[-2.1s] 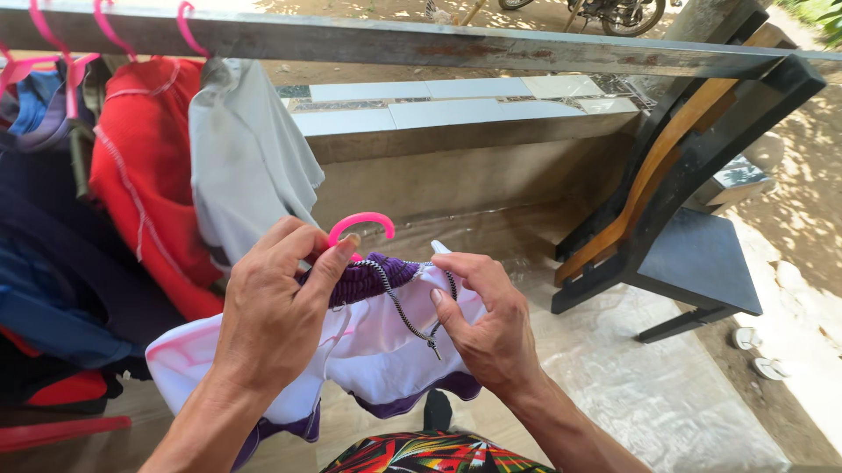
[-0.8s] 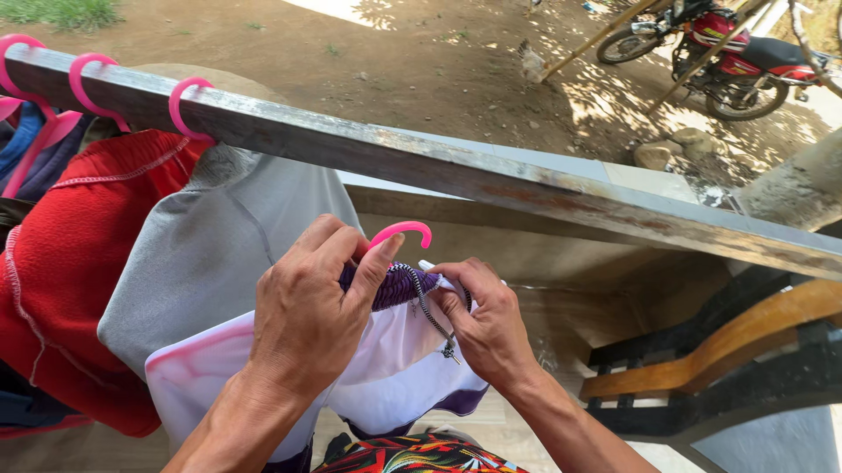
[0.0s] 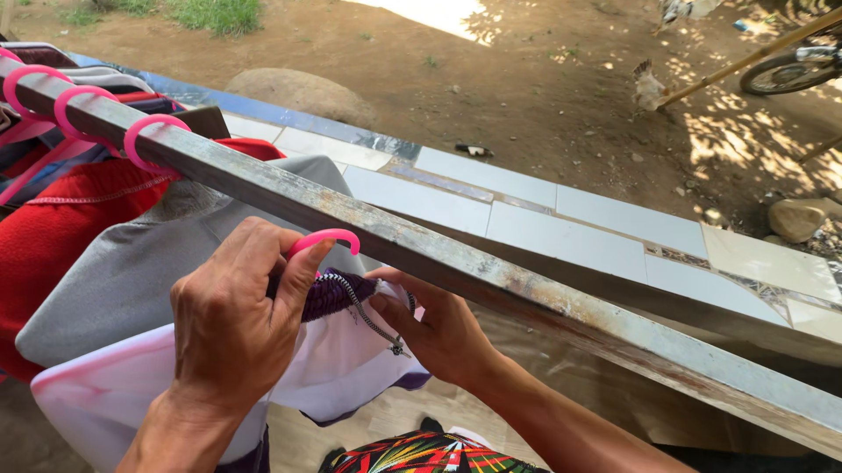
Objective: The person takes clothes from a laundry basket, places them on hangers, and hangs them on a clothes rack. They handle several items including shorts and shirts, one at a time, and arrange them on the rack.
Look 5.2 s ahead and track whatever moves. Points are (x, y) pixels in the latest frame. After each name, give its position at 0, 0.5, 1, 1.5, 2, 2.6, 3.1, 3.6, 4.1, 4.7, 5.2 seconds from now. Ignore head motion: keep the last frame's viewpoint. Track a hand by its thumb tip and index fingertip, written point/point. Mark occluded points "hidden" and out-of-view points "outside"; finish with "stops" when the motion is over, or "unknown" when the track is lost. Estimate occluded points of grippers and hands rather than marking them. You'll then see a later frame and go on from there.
white shorts with purple trim: (316, 357) (310, 355) (307, 342) (308, 344) (307, 351) (306, 331) (303, 333) (306, 332) (298, 325) (295, 325) (301, 321)
pink hanger with thick hook: (309, 246) (291, 215) (262, 186) (261, 172) (265, 183) (260, 184) (246, 189) (245, 186) (218, 193) (207, 203) (223, 201)
left hand: (325, 243)/(299, 257) (314, 218)/(294, 233) (308, 194)/(290, 217) (300, 180)/(275, 208) (297, 184)/(285, 191) (298, 185)/(272, 175) (291, 179)/(270, 173) (282, 176)/(253, 169) (270, 207)/(201, 173) (252, 290)/(228, 271) (246, 302)/(218, 312)
right hand: (373, 302)/(365, 281) (377, 284)/(370, 269) (371, 276)/(371, 261) (368, 280)/(369, 261) (361, 289)/(360, 270) (383, 253)/(364, 234) (369, 243)/(364, 225) (348, 241)/(340, 218) (350, 242)/(338, 218) (365, 237)/(354, 215) (385, 238)/(372, 215)

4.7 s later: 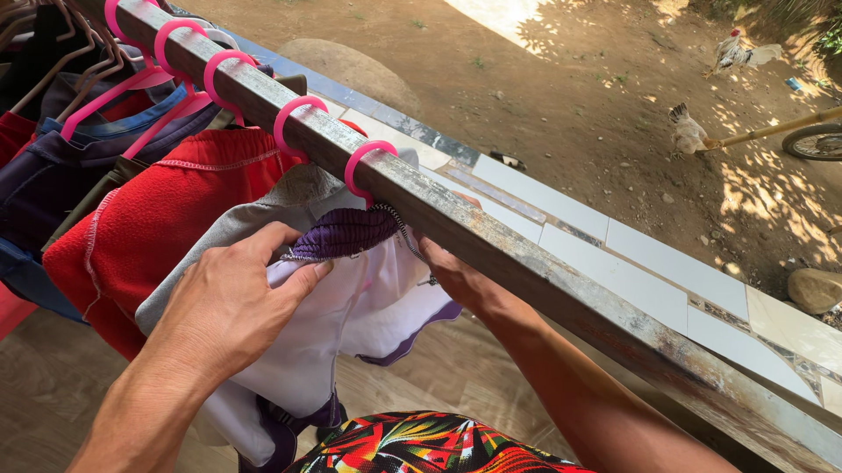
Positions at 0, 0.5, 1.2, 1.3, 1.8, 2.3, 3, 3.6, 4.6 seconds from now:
white shorts with purple trim: (335, 305) (340, 301) (343, 296) (342, 295) (303, 307) (303, 307) (320, 310) (326, 311) (326, 297)
pink hanger with thick hook: (355, 173) (354, 173) (330, 178) (245, 317) stops
left hand: (326, 265)/(299, 241) (317, 276)/(284, 281) (307, 296)/(280, 257) (295, 297)/(267, 258) (170, 414)/(75, 361) outside (203, 396)/(183, 386) (193, 424)/(159, 385) (241, 334)/(245, 339)
right hand: (431, 230)/(426, 206) (443, 234)/(434, 209) (432, 254)/(461, 233) (429, 269)/(453, 229) (388, 343)/(400, 286) (369, 409)/(377, 347) (409, 263)/(431, 239) (431, 258)/(433, 250) (430, 202)/(425, 211)

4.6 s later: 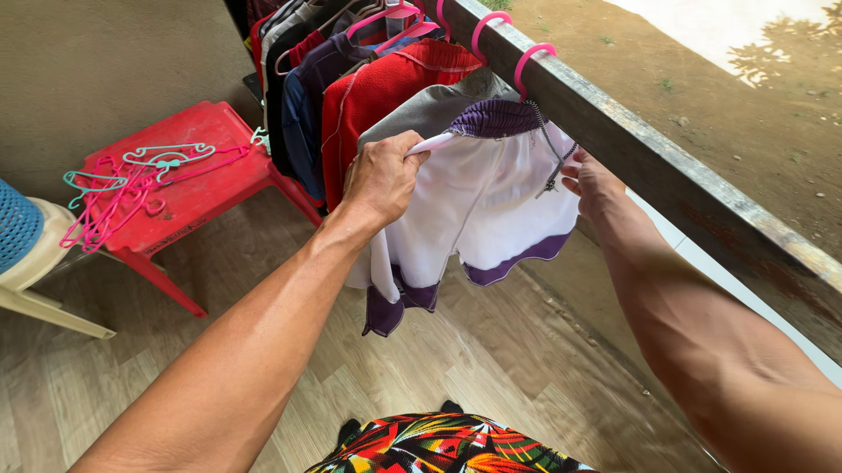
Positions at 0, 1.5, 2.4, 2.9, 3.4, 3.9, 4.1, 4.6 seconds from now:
white shorts with purple trim: (463, 197) (479, 221) (479, 221) (479, 221) hidden hidden hidden hidden
left hand: (428, 147)/(424, 160) (323, 244)/(280, 203) (28, 399)/(1, 378) outside outside outside outside outside/(2, 199)
right hand: (579, 143)/(570, 153) (529, 235)/(538, 223) (241, 276)/(262, 257) (158, 273)/(170, 264) (104, 209)/(113, 209) (87, 173)/(95, 179) (84, 167)/(93, 171) (96, 174)/(107, 176)

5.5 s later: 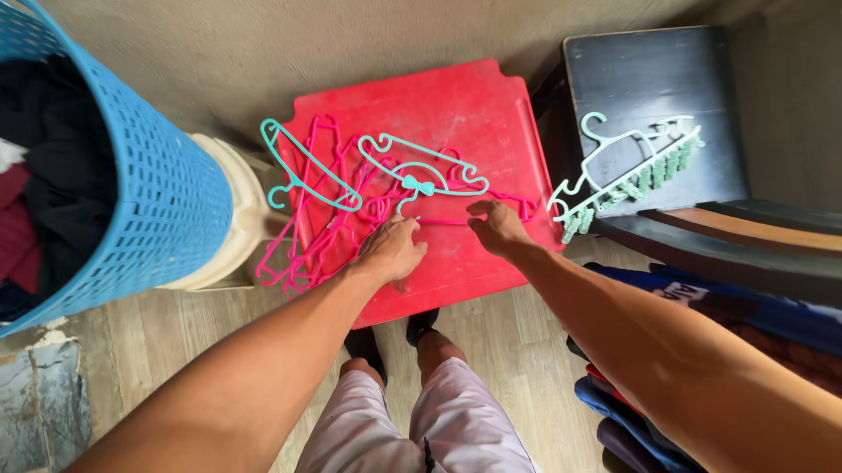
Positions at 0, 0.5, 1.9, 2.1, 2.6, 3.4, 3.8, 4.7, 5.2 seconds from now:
large pink plastic hanger: (454, 217) (454, 217) (452, 205) (454, 222) (349, 196) (384, 158) (428, 165) (446, 213) (406, 295)
mint hanger with bow: (421, 171) (434, 154) (461, 132) (461, 128) (449, 241) stops
small teal hanger: (308, 168) (308, 168) (308, 168) (308, 168) (308, 168) (327, 151) (361, 159) (342, 236) (342, 236)
tangle of small pink hangers: (329, 221) (329, 221) (329, 221) (329, 221) (329, 221) (371, 191) (393, 182) (389, 237) (389, 237)
left hand: (425, 246)/(412, 227) (418, 233)/(414, 208) (405, 235)/(410, 222) (392, 244)/(400, 232) (301, 252)/(300, 247) (368, 193)/(364, 186) (405, 186)/(397, 181) (389, 257)/(374, 250) (317, 439)/(304, 321)
right hand: (472, 221)/(471, 209) (465, 205)/(455, 188) (493, 183)/(490, 172) (496, 176)/(498, 171) (488, 193)/(486, 186) (429, 220)/(424, 204) (440, 213)/(440, 195) (479, 220)/(465, 228) (424, 340)/(430, 295)

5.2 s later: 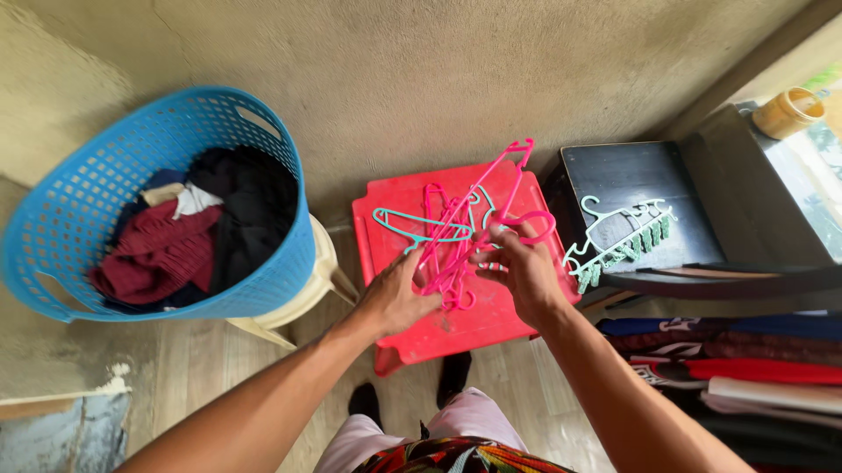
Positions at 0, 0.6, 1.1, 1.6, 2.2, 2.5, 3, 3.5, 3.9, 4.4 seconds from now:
large pink plastic hanger: (487, 217) (429, 268) (339, 251) (232, 269) (186, 285) (168, 256) (124, 194) (125, 186) (235, 216) (140, 239)
maroon shorts: (158, 252) (158, 252) (158, 252) (158, 252) (203, 272) (186, 269) (58, 245) outside outside outside
left hand: (441, 303)/(429, 248) (376, 373)/(367, 307) (312, 379)/(296, 295) (167, 307)/(167, 284) (122, 283)/(116, 264) (87, 234)/(111, 236) outside outside outside outside
right hand: (499, 229)/(494, 225) (419, 294)/(406, 284) (343, 276)/(327, 277) (235, 300)/(225, 298) (191, 321)/(188, 312) (184, 297)/(178, 291) (158, 236)/(172, 248) (170, 210)/(194, 224) (247, 265)/(260, 246) (161, 284)/(187, 251)

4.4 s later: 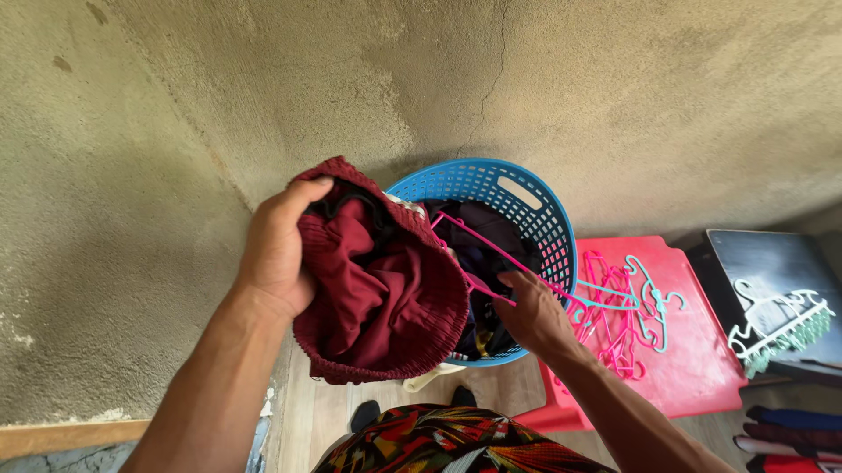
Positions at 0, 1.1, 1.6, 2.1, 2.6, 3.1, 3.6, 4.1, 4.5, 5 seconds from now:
large pink plastic hanger: (497, 263) hidden (501, 461) stops
maroon shorts: (376, 280) (424, 407) outside outside outside outside outside outside outside (476, 452)
left hand: (325, 183)/(343, 183) (395, 375)/(411, 354) outside (508, 460)/(536, 457) outside/(511, 471) outside outside/(539, 465) outside (490, 432)/(496, 437) (455, 426)/(473, 414)
right hand: (497, 298)/(502, 275) (480, 422)/(459, 366) outside outside outside outside outside/(597, 464) outside/(615, 461) outside outside

